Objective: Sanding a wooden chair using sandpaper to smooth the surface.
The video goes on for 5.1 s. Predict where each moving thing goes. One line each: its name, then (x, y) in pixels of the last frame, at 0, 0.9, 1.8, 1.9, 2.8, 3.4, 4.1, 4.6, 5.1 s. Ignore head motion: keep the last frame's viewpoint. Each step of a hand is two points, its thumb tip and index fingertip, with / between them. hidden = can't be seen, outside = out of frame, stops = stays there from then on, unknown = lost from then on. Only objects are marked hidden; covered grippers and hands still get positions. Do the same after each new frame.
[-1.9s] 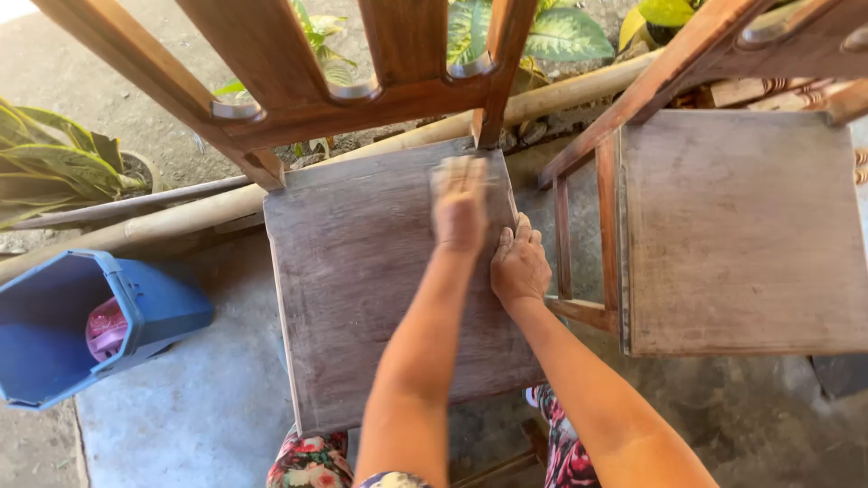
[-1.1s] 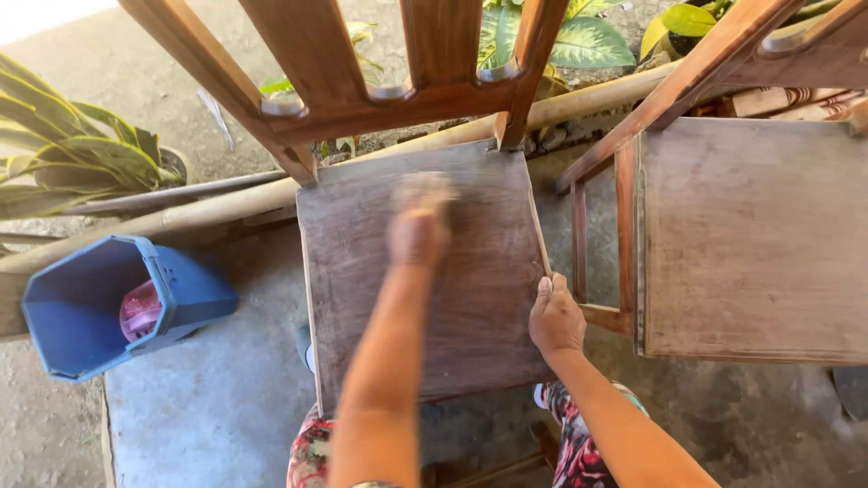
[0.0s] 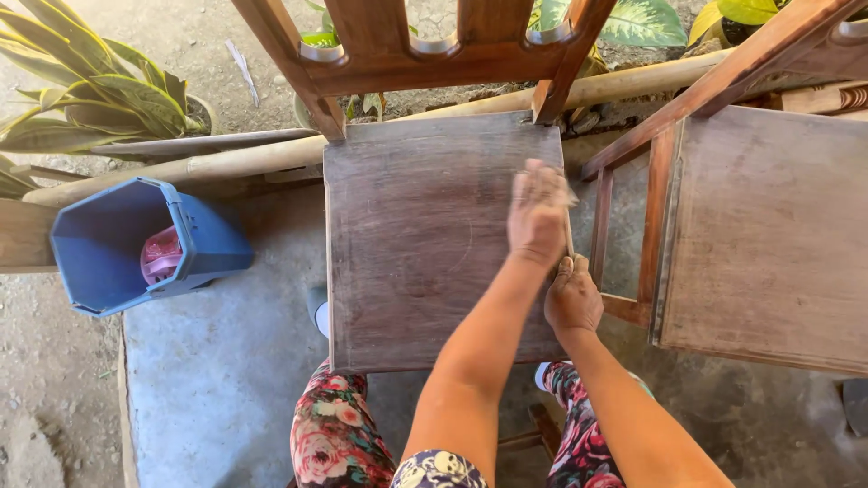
folded piece of sandpaper: (553, 188) (405, 203) (521, 217) (561, 226) (351, 267) (369, 293) (405, 172) (399, 124) (385, 138)
wooden chair with dark seat: (445, 201) (451, 194) (447, 190) (445, 192) (449, 182) (477, 166) (499, 144) stops
left hand: (546, 206)/(552, 175) (416, 227)/(425, 198) (528, 249)/(530, 210) (556, 251)/(557, 211) (369, 292)/(363, 257) (374, 310)/(363, 283) (410, 186)/(398, 164) (404, 138)/(392, 117) (395, 157)/(382, 133)
right hand: (569, 259)/(569, 262) (576, 256)/(576, 261) (577, 254)/(571, 258) (578, 253)/(572, 258) (567, 243)/(570, 249) (580, 245)/(599, 234) (488, 224)/(495, 185) stops

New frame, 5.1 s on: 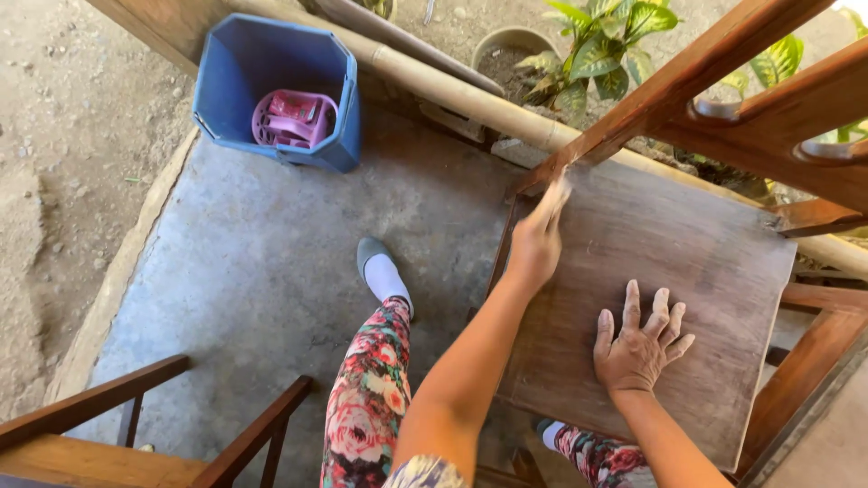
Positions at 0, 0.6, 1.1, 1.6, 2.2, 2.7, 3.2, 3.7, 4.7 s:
folded piece of sandpaper: (564, 186) (527, 312) (564, 212) (552, 236) (554, 217) (551, 235) (558, 198) (502, 385) (541, 256)
wooden chair with dark seat: (662, 247) (662, 253) (660, 252) (656, 254) (653, 251) (658, 253) (664, 251) (655, 263) (651, 260)
left hand: (560, 208)/(565, 180) (527, 317)/(532, 284) (557, 226)/(563, 201) (545, 238)/(554, 211) (545, 236)/(550, 212) (544, 242)/(555, 213) (559, 214)/(556, 189) (503, 392)/(507, 367) (538, 268)/(538, 246)
right hand: (603, 313)/(633, 282) (601, 312)/(629, 281) (602, 315)/(631, 285) (595, 313)/(624, 283) (593, 312)/(622, 282) (595, 313)/(625, 282) (596, 312)/(626, 283) (592, 315)/(621, 286) (585, 312)/(617, 283)

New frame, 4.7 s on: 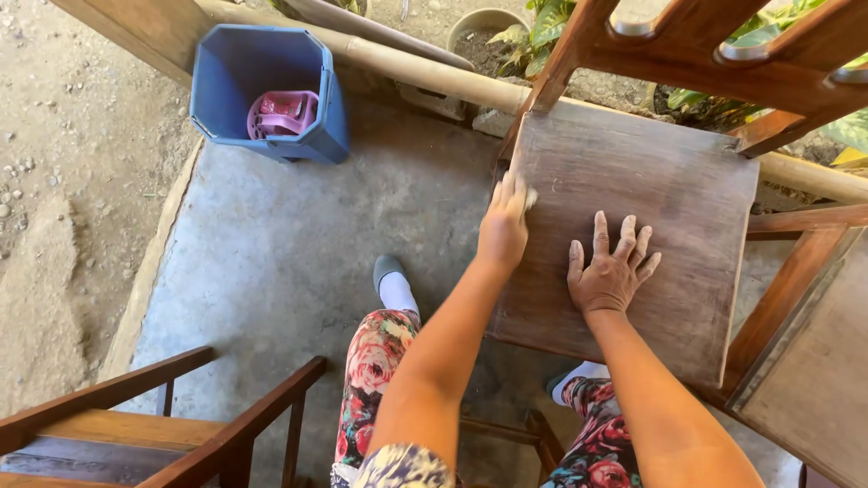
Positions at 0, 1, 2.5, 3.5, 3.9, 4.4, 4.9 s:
folded piece of sandpaper: (523, 195) (518, 208) (647, 372) (621, 355) (482, 290) (500, 257) (682, 267)
wooden chair with dark seat: (629, 187) (629, 188) (577, 199) (582, 195) (587, 199) (573, 200) (574, 206)
left hand: (522, 208)/(519, 185) (515, 219)/(520, 195) (626, 370)/(654, 355) (601, 375)/(639, 355) (491, 316)/(508, 289) (505, 281)/(530, 253) (674, 283)/(694, 277)
right hand: (572, 246)/(601, 215) (571, 245)/(598, 213) (672, 337)/(658, 345) (717, 353)/(669, 321) (707, 357)/(661, 330) (701, 362)/(651, 337) (702, 361)/(657, 340)

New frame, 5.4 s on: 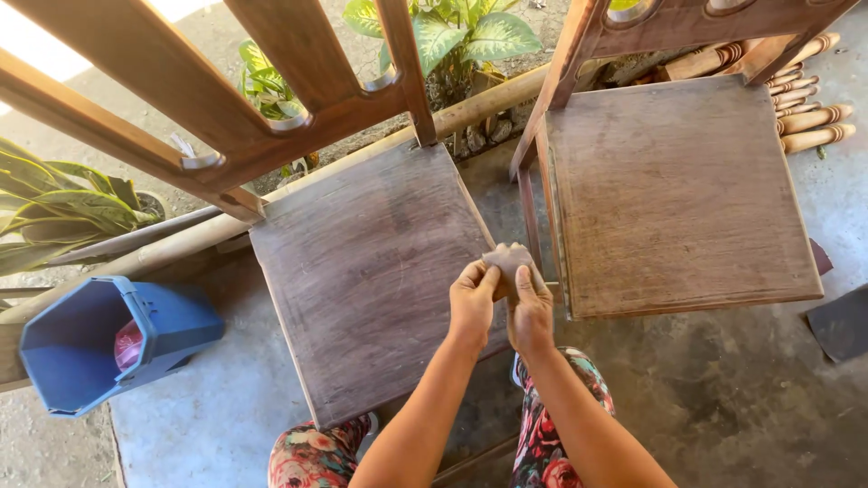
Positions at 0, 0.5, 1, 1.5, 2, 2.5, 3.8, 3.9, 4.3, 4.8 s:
folded piece of sandpaper: (507, 266) (483, 221) (464, 190) (520, 292) (521, 292) (518, 288) (539, 314) (539, 309) (455, 141) (461, 178)
wooden chair with dark seat: (364, 237) (363, 229) (355, 218) (358, 223) (356, 218) (347, 212) (356, 214) (354, 214) (362, 219) (366, 218)
left hand: (493, 268)/(492, 258) (428, 295)/(412, 258) (422, 291)/(405, 253) (425, 289)/(410, 251) (423, 284)/(408, 247) (421, 281)/(406, 245) (424, 280)/(408, 245) (425, 280)/(408, 244) (431, 283)/(415, 247) (433, 282)/(419, 246)
right hand: (523, 268)/(517, 246) (476, 228)/(481, 203) (462, 204)/(466, 172) (512, 300)/(511, 272) (516, 306)/(512, 279) (509, 297)/(516, 271) (520, 320)/(548, 303) (523, 317)/(548, 298) (447, 155)/(463, 133) (450, 199)/(454, 166)

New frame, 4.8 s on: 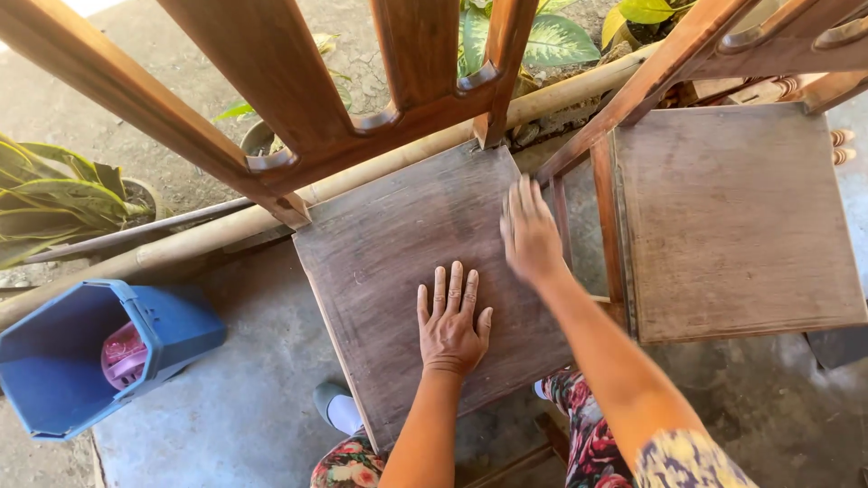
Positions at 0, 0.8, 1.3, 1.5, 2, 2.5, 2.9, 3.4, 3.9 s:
folded piece of sandpaper: (519, 201) (542, 240) (542, 213) (571, 220) hidden hidden outside outside hidden
wooden chair with dark seat: (418, 237) (425, 243) (426, 222) (415, 201) (351, 163) (368, 86) (401, 54) (377, 27) (359, 49)
left hand: (489, 310)/(473, 270) (492, 312)/(477, 275) (495, 325)/(481, 284) (440, 302)/(420, 256) outside outside outside outside outside
right hand: (505, 221)/(513, 188) (528, 259)/(535, 228) (536, 215)/(544, 199) (575, 213)/(570, 212) unknown

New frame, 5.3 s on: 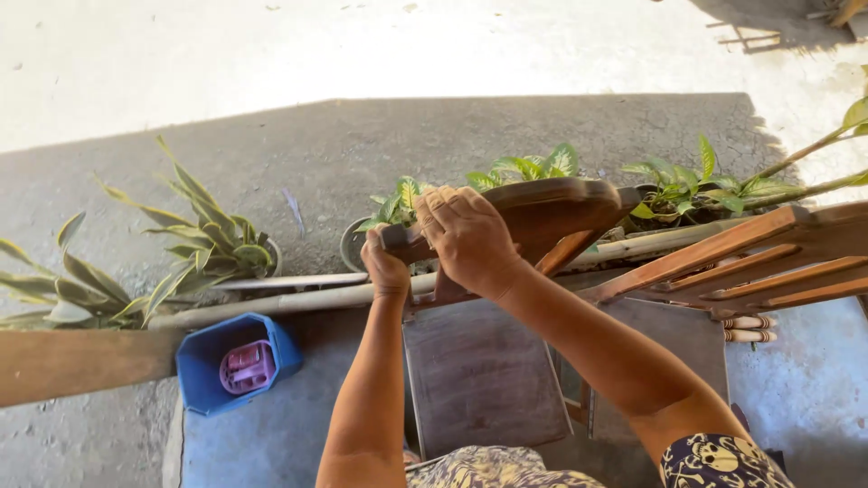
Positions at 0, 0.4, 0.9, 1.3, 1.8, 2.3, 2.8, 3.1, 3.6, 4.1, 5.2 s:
folded piece of sandpaper: (437, 206) (494, 190) (429, 280) (368, 223) (396, 210) (395, 221) (397, 219) (397, 198) (408, 210) (471, 195) (474, 199)
wooden chair with dark seat: (488, 312) (465, 316) (431, 322) (451, 309) (471, 313) (478, 312) (481, 312) (474, 311) (478, 308) (479, 310) (496, 315)
left hand: (372, 231)/(402, 240) (384, 231)/(409, 244) (359, 258)/(394, 227) (382, 236)/(382, 207) (418, 224)/(416, 205) (413, 235)/(410, 213) (417, 232)/(412, 213) (411, 217)/(411, 202) (420, 230)/(421, 199) (469, 216)/(478, 183) (483, 217)/(495, 186)
right hand: (435, 228)/(427, 206) (468, 220)/(458, 193) (427, 260)/(433, 250) (499, 207)/(499, 200) (539, 148)/(544, 178) (539, 151)/(540, 177) (548, 145)/(547, 172) (545, 143)/(550, 170) (565, 196)/(605, 180) (597, 213)/(632, 207) (651, 186)/(644, 215)

